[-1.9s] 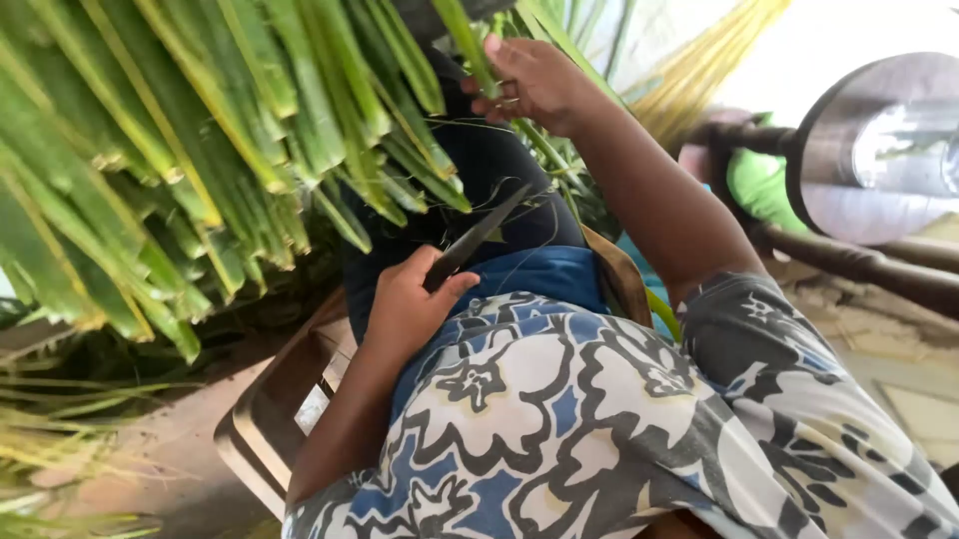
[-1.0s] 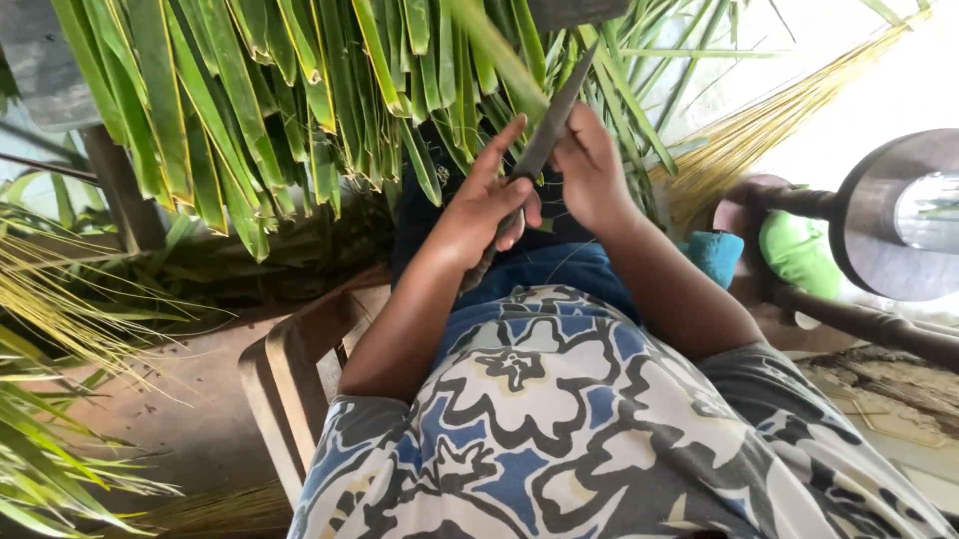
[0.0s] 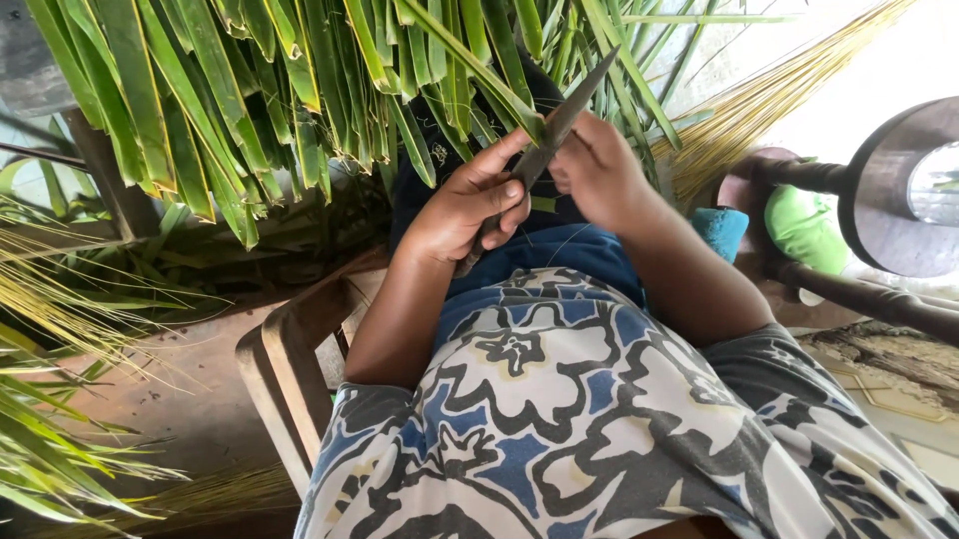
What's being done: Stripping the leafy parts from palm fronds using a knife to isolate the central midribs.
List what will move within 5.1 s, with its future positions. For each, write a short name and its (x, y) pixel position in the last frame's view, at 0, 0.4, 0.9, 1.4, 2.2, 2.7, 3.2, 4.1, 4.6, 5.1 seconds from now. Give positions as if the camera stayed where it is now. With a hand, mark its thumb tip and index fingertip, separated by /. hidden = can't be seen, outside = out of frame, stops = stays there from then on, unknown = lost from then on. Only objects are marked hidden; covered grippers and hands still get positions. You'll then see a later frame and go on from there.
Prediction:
long knife with worn handle: (539, 154) (541, 152) (557, 151) (518, 122) (518, 158) (534, 175) (474, 109) (423, 105) (504, 133) (462, 111)
palm leaflet with thin yellow midrib: (462, 57) (490, 57) (510, 60) (487, 84) (412, 62) (373, 61) (424, 68) (434, 110) (481, 123) (475, 136)
left hand: (517, 191)/(528, 130) (521, 182)/(531, 123) (542, 185)/(544, 130) (506, 165)/(502, 113) (507, 181)/(510, 120) (515, 208)/(530, 145) (470, 151)/(468, 96) (423, 141)/(417, 84) (492, 173)/(495, 127) (454, 152)/(453, 101)
right hand: (550, 133)/(554, 159) (558, 136)/(543, 158) (573, 158)/(564, 163) (564, 183)/(551, 174) (565, 159)/(551, 155) (550, 155)/(556, 193) (548, 182)/(537, 169) (589, 221)/(570, 216) (540, 182)/(517, 152) (548, 184)/(524, 170)

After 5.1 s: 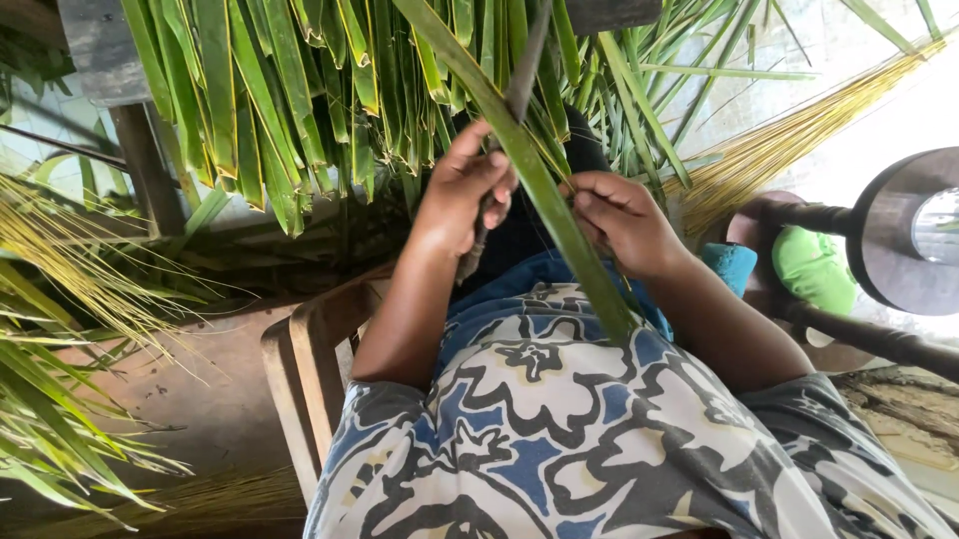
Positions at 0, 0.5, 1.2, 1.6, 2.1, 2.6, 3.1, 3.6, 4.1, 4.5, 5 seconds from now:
long knife with worn handle: (509, 123) (544, 139) (507, 123) (492, 117) (480, 116) (557, 142) (540, 147) (499, 124) (520, 135) (509, 128) (474, 112)
palm leaflet with thin yellow midrib: (517, 147) (522, 116) (506, 116) (450, 83) (493, 109) (510, 99) (495, 111) (502, 117) (518, 127) (528, 124) (526, 128)
left hand: (499, 158)/(501, 114) (534, 180)/(537, 126) (498, 154)/(497, 91) (495, 145)/(477, 77) (483, 139)/(468, 76) (550, 176)/(548, 123) (534, 177)/(539, 123) (498, 150)/(495, 93) (515, 163)/(517, 113) (514, 150)/(512, 94) (477, 118)/(474, 64)
right hand: (581, 194)/(560, 181) (580, 150)/(565, 129) (576, 177)/(560, 156) (590, 122)/(571, 99) (599, 212)/(600, 180) (567, 186)/(597, 129) (601, 187)/(611, 183) (618, 227)/(633, 248) (603, 203)/(595, 186) (627, 214)/(611, 200) (656, 241)/(646, 232)

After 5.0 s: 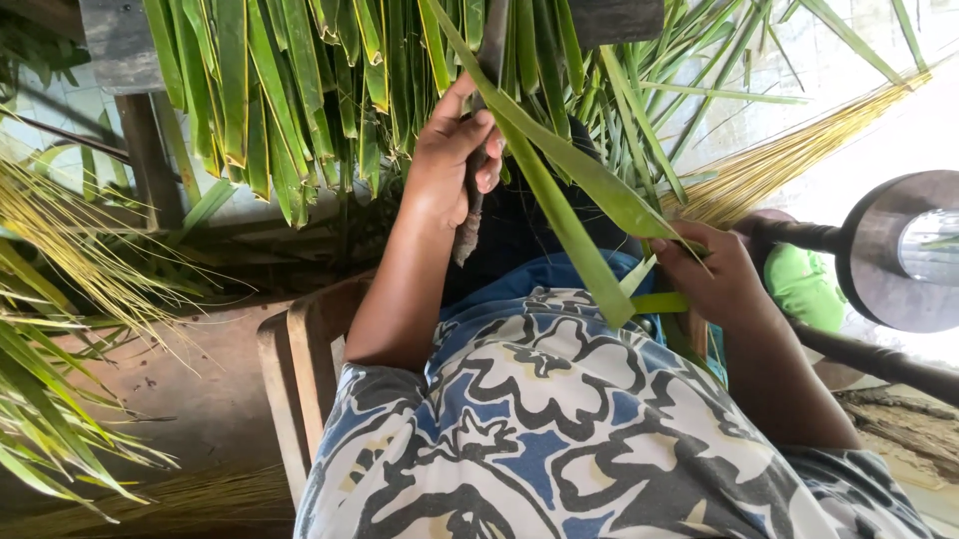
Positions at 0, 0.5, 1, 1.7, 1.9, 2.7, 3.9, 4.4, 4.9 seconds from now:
long knife with worn handle: (482, 114) (461, 102) (393, 88) (236, 102) (192, 130) (571, 200) (491, 133) (466, 118) (445, 100)
palm leaflet with thin yellow midrib: (532, 132) (539, 157) (559, 154) (799, 77) (787, 85) (515, 100) (498, 127) (465, 94) (476, 96)
left hand: (486, 119)/(485, 67) (465, 102)/(459, 52) (382, 68)/(380, 30) (242, 105)/(196, 78) (238, 114)/(143, 123) (555, 224)/(574, 165) (477, 170)/(485, 104) (456, 149)/(459, 83) (441, 124)/(435, 63)
right hand: (654, 245)/(644, 237) (698, 266)/(680, 251) (743, 247)/(732, 240) (800, 171)/(795, 144) (785, 172)/(773, 153) (590, 189)/(573, 199) (625, 252)/(607, 241) (658, 260)/(639, 242) (664, 269)/(651, 251)

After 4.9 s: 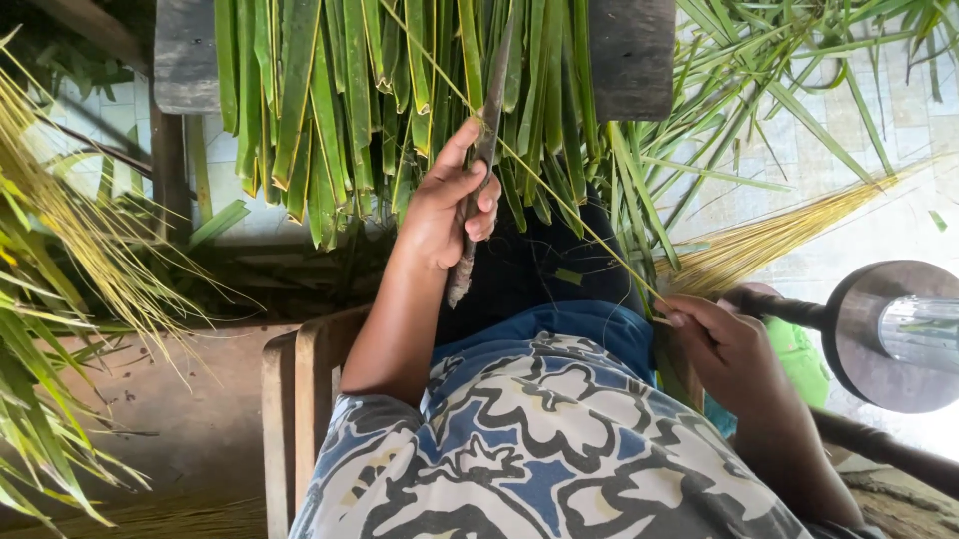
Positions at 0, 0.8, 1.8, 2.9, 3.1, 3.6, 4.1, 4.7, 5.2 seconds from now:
long knife with worn handle: (484, 150) (456, 145) (482, 160) (602, 231) (588, 212) (542, 188) (601, 242) (534, 189) (498, 174)
palm leaflet with thin yellow midrib: (509, 150) (540, 174) (677, 177) (557, 146) (565, 147) (558, 174) (555, 170) (551, 182) (544, 185)
left hand: (479, 169)/(479, 118) (455, 145)/(448, 91) (480, 174)/(480, 138) (590, 254)/(607, 200) (577, 233)/(588, 178) (535, 214)/(539, 153) (587, 267)/(602, 212) (526, 218)/(530, 151) (498, 194)/(493, 132)
right hand: (669, 319)/(657, 302) (733, 340)/(723, 322) (731, 239)/(719, 236) (635, 224)/(617, 226) (616, 231)/(612, 216) (631, 261)/(628, 244) (628, 254)/(625, 231) (639, 280)/(632, 263) (648, 288)/(643, 274)

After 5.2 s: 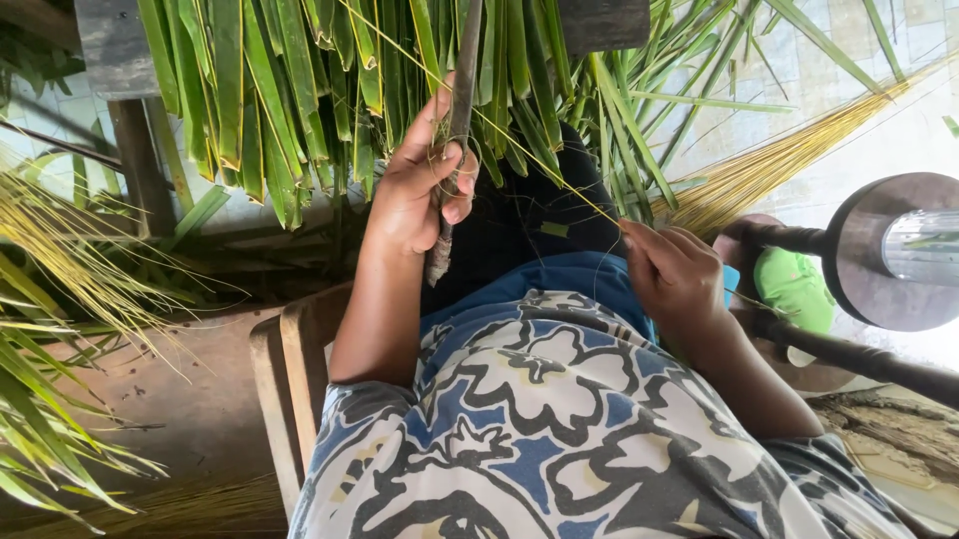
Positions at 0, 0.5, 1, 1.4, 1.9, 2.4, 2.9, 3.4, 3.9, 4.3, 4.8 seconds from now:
long knife with worn handle: (457, 132) (527, 175) (559, 195) (562, 202) (454, 150) (490, 157) (478, 159) (502, 144) (501, 130) (494, 153) (489, 178)
palm leaflet with thin yellow midrib: (509, 138) (494, 99) (520, 120) (525, 118) (451, 111) (530, 130) (522, 135) (506, 104) (526, 99) (529, 127) (516, 142)
left hand: (458, 154)/(446, 84) (517, 191)/(520, 127) (550, 215)/(563, 157) (554, 220)/(572, 160) (451, 165)/(445, 99) (486, 172)/(487, 106) (473, 174)/(475, 108) (498, 165)/(508, 110) (498, 145)/(504, 88) (493, 167)/(498, 107) (491, 194)/(502, 124)
right hand: (631, 239)/(624, 224) (598, 213)/(584, 201) (595, 195)/(583, 179) (590, 195)/(579, 175) (624, 189)/(611, 187) (650, 192)/(631, 185) (653, 197)/(640, 187) (640, 193)/(626, 186) (632, 167)/(626, 160) (638, 179)/(623, 170) (630, 210)/(609, 199)

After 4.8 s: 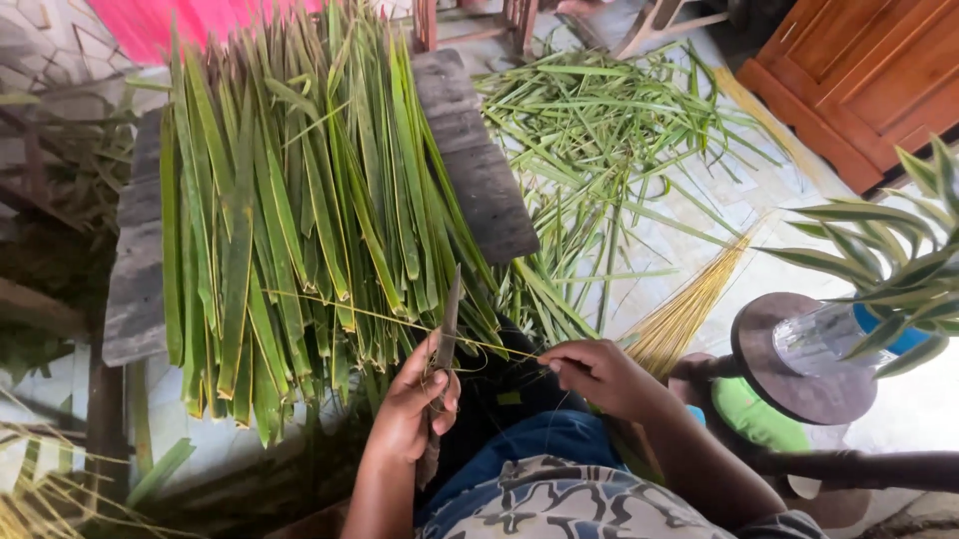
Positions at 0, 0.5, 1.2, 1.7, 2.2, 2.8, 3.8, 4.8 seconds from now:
long knife with worn handle: (442, 367) (459, 363) (467, 357) (455, 355) (450, 364) (462, 351) (457, 327) (433, 321)
palm leaflet with thin yellow midrib: (457, 337) (487, 338) (483, 331) (483, 331) (491, 341) (477, 330) (457, 303) (486, 318)
left hand: (446, 378)/(445, 327) (461, 371)/(458, 327) (469, 368)/(466, 324) (459, 363)/(458, 323) (455, 365)/(456, 324) (465, 354)/(463, 317) (454, 336)/(453, 297) (433, 323)/(429, 288)
right hand: (553, 368)/(537, 363) (567, 366)/(553, 365) (561, 360)/(547, 353) (551, 349)/(541, 347) (549, 358)/(539, 358) (538, 354)/(526, 345) (545, 352)/(533, 337) (588, 366)/(575, 355)

